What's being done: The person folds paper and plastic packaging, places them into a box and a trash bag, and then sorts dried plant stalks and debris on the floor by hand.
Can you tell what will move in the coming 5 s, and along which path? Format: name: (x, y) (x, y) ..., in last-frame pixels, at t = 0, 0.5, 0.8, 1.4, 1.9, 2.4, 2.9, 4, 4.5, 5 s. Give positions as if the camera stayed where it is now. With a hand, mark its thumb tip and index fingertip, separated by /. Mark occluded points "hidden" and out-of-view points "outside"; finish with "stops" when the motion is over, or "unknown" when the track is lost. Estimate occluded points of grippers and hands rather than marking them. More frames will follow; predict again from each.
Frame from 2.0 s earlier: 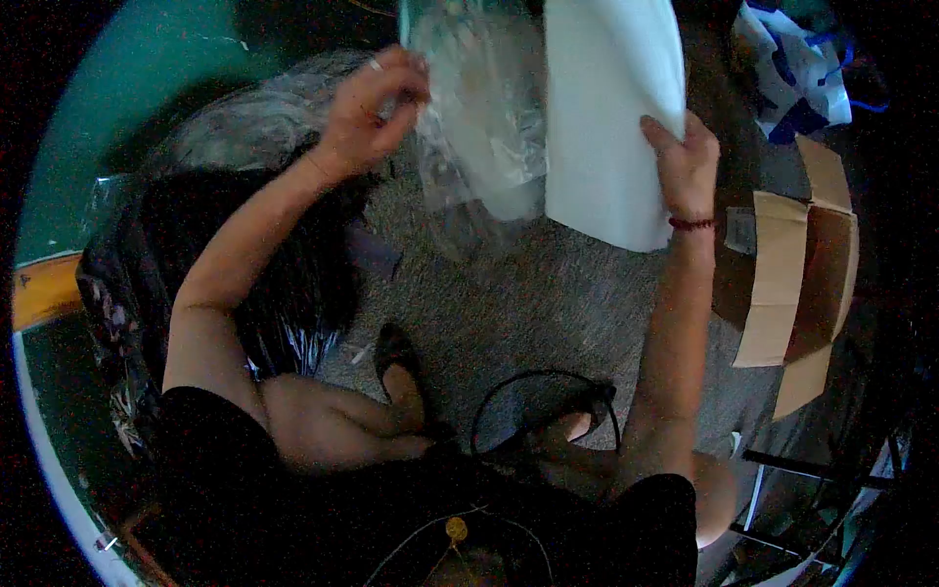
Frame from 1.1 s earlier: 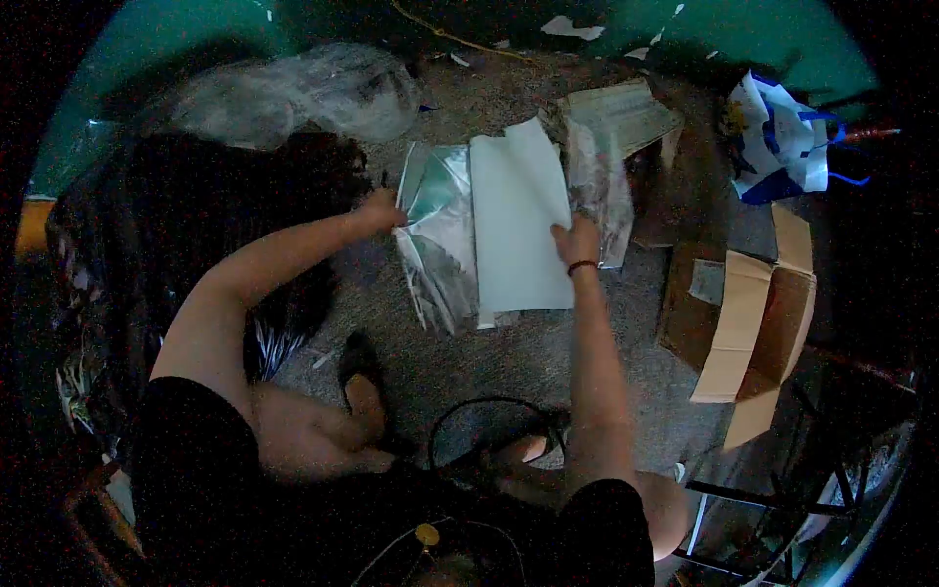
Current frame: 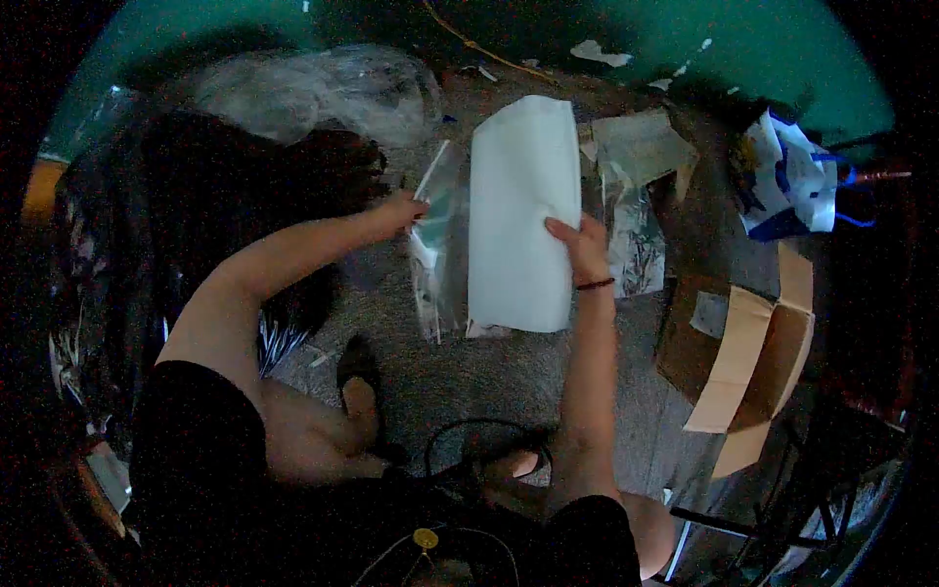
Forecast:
stack of white paper sheets: (522, 217) (524, 216) (464, 239) (474, 236) (477, 241) (512, 235) (507, 244) (508, 245) (527, 228) (572, 217)
flat clear plastic bags: (443, 242) (448, 247) (469, 355) (469, 355) (469, 355) (469, 355) (469, 355) (469, 355) (469, 355) (464, 260)
left hand: (428, 208)/(427, 210) (442, 202)/(443, 203) (422, 191)/(424, 204) (457, 220)/(428, 206) (441, 229)/(440, 214) (417, 213)/(420, 206) (410, 240)/(415, 232) (437, 230)/(431, 228) (511, 212)/(507, 206) (461, 223)/(477, 189)
right hand: (550, 224)/(551, 213) (518, 221)/(554, 212) (504, 237)/(534, 229) (450, 265)/(511, 235) (447, 265)/(493, 237) (611, 262)/(624, 246) (564, 272)/(598, 264) (572, 260)/(612, 261) (518, 262)/(538, 235) (614, 264)/(624, 240)

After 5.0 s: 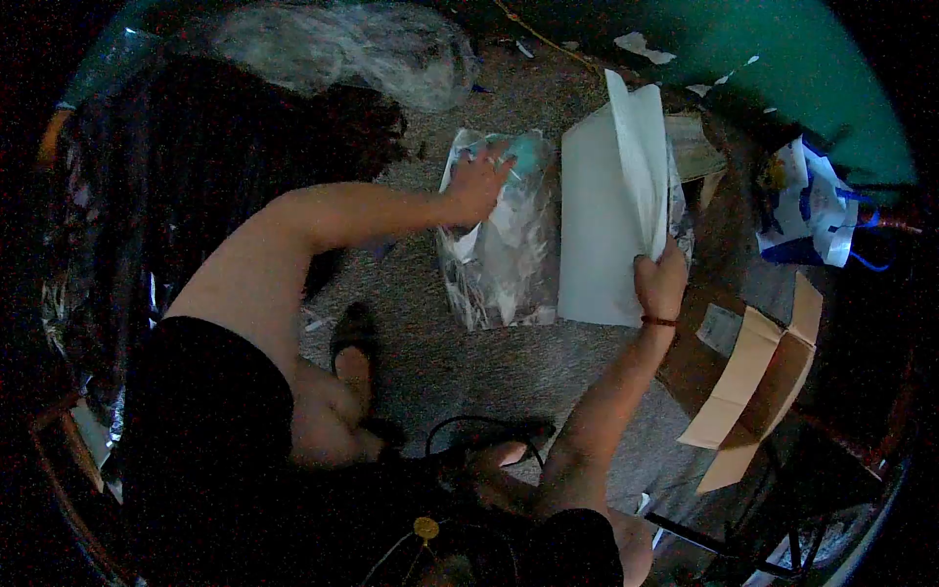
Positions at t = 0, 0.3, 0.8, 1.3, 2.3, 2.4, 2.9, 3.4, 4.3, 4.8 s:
stack of white paper sheets: (613, 205) (624, 205) (635, 197) (598, 190) (436, 272) stops
flat clear plastic bags: (499, 235) (508, 234) (494, 215) (490, 220) (624, 90) (585, 124) (536, 231) (520, 230) (525, 213) (518, 193)
flat clear plastic bag: (681, 213) (681, 213) (681, 213) (681, 213) (681, 213) (681, 213) (681, 213) (681, 213) (664, 253) (577, 180)
left hand: (488, 193)/(509, 160) (467, 178)/(462, 155) (444, 139)/(441, 138) (459, 156)/(451, 152) (504, 41)/(512, 57) (510, 80)/(514, 93) (550, 195)/(519, 175) (515, 188)/(508, 185) (417, 162)/(407, 163) (426, 173)/(427, 164)
right hand: (644, 259)/(656, 236) (655, 260)/(669, 236) (662, 264)/(676, 239) (630, 250)/(647, 229) (622, 189)/(633, 168) (587, 199)/(586, 183) (513, 210)/(521, 211) (519, 201)/(515, 220) (697, 252)/(698, 256) (496, 230)/(488, 215)

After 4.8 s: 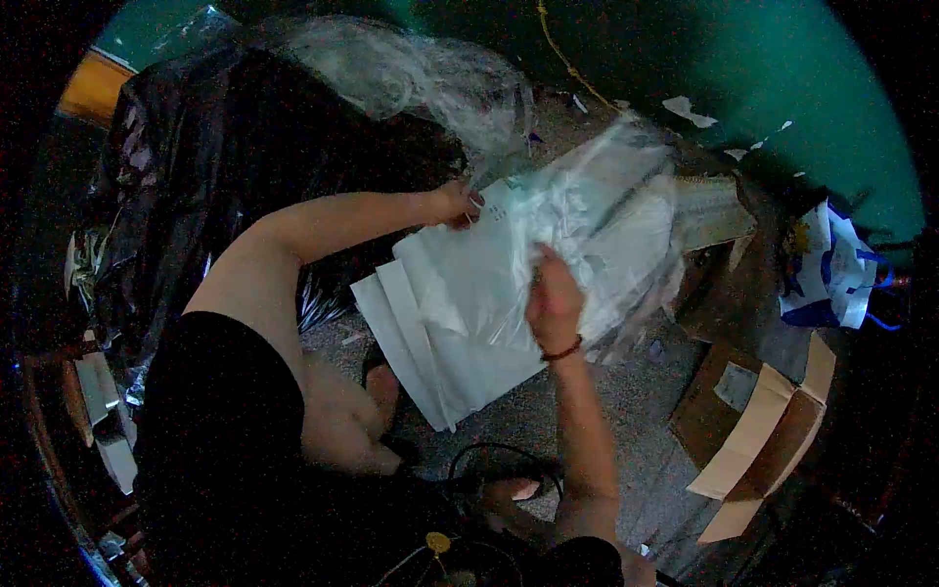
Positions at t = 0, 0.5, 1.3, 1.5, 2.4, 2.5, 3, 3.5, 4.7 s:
stack of white paper sheets: (472, 308) (472, 308) (472, 308) (472, 308) (472, 308) (472, 308) (491, 301) (555, 291) (562, 291)
flat clear plastic bags: (565, 242) (548, 267) (539, 275) (532, 279) (491, 303) (488, 305) (483, 311) (554, 294) (522, 280)
flat clear plastic bag: (616, 235) (597, 267) (585, 273) (579, 278) hidden hidden hidden hidden hidden
left hand: (480, 216)/(481, 208) (495, 211)/(482, 218) (472, 259)/(466, 258) (458, 266)/(453, 267) (398, 346)/(391, 329) (405, 334)/(385, 331) (430, 311)/(425, 318) (511, 242)/(505, 237) (523, 235)/(512, 244)
right hand: (540, 274)/(536, 260) (486, 306)/(478, 293) (599, 293)/(609, 286) (587, 285)/(598, 274) (567, 279)/(606, 263) (568, 282)/(610, 266) (551, 283)/(573, 269) (641, 313)/(655, 314) (490, 292)/(523, 257)

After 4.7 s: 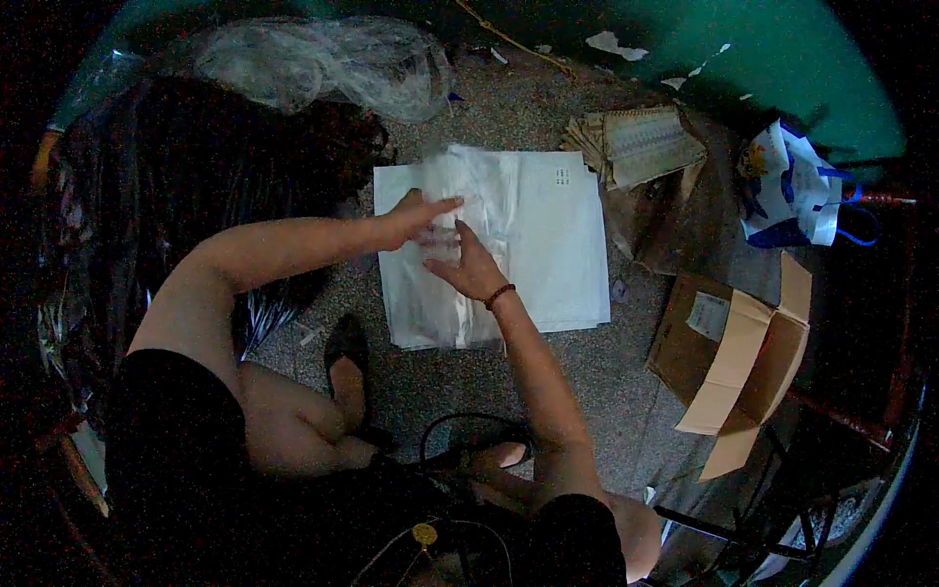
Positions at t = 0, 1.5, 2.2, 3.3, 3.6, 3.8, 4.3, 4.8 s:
stack of white paper sheets: (506, 249) (492, 250) (547, 239) (543, 244) (547, 245) (539, 241) (547, 210) (601, 211)
flat clear plastic bags: (462, 247) (551, 256) (686, 226) (598, 238) (643, 210) (567, 251) (557, 242) (583, 229)
left hand: (454, 200)/(446, 211) (410, 239)/(397, 225) (524, 212)/(505, 182) (537, 235)/(527, 215) (535, 250)/(534, 219) (530, 247)/(526, 212) (516, 197)/(526, 211) (548, 183)/(551, 186)
right hand: (431, 265)/(460, 222) (562, 249)/(570, 242) (694, 244)/(704, 238) (607, 243)/(617, 237) (636, 238)/(643, 232) (569, 248)/(585, 242) (544, 232)/(542, 217) (570, 204)/(588, 193)

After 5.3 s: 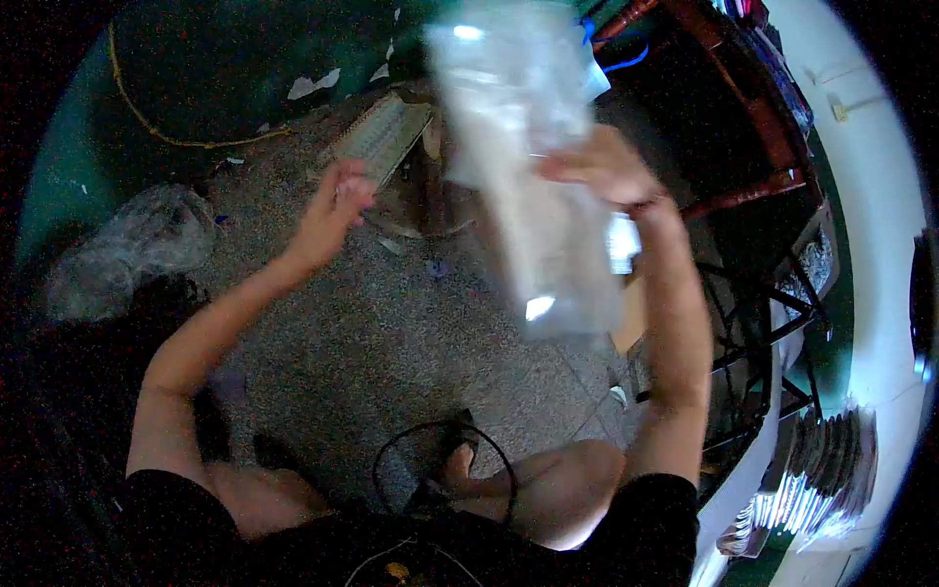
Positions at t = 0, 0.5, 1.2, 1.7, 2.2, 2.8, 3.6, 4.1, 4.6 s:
stack of white paper sheets: (528, 169) (678, 254) (592, 197) stops
flat clear plastic bags: (531, 183) (563, 203) (606, 232) stops
crumpled translucent plastic wrap: (132, 249) (132, 249) (132, 249) (132, 249) (131, 254) (150, 244) (334, 272) (328, 270) (353, 267)
left hand: (363, 186)/(360, 169) (367, 297)/(361, 292) (349, 307)/(347, 309) (320, 282)/(319, 285) (129, 274)/(114, 256) (200, 216)/(195, 212) (352, 317)/(341, 246) (353, 279)/(356, 261) (308, 199)/(312, 180)
right hand: (556, 183)/(541, 166) (614, 246)/(616, 235) (545, 260)/(576, 229) (582, 202)/(588, 198) (598, 208)/(614, 194) (438, 196)/(434, 184) (405, 238)/(399, 237) (363, 286)/(354, 234) (385, 283)/(380, 261)

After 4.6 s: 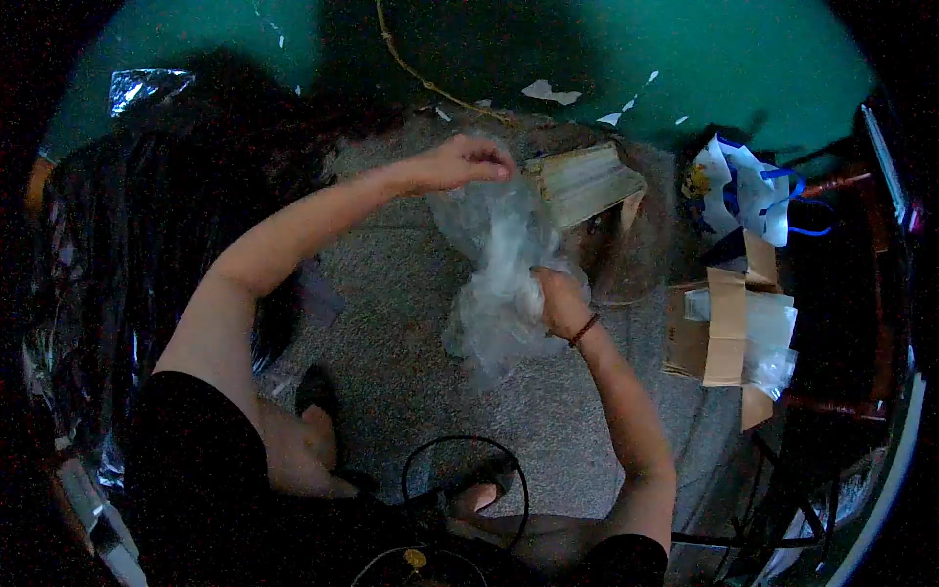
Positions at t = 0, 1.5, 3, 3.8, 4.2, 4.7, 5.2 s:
crumpled translucent plastic wrap: (502, 271) (491, 267) (501, 259) (457, 248) (476, 258) (511, 228) (525, 226)
small purple scrap: (318, 293) (318, 293) (318, 293) (318, 293) (318, 293) (331, 306) (438, 232)
left hand: (501, 182)/(511, 167) (505, 211)/(513, 198) (285, 219)/(278, 204) (274, 322)/(271, 315) (345, 278)/(359, 263) (315, 311)/(326, 293) (428, 238)/(426, 236)
right hand: (520, 304)/(527, 281) (532, 243)/(501, 236) (518, 261)/(511, 258) (460, 246)/(459, 241) (485, 263)/(485, 247) (521, 261)/(534, 235) (550, 265)/(550, 238)

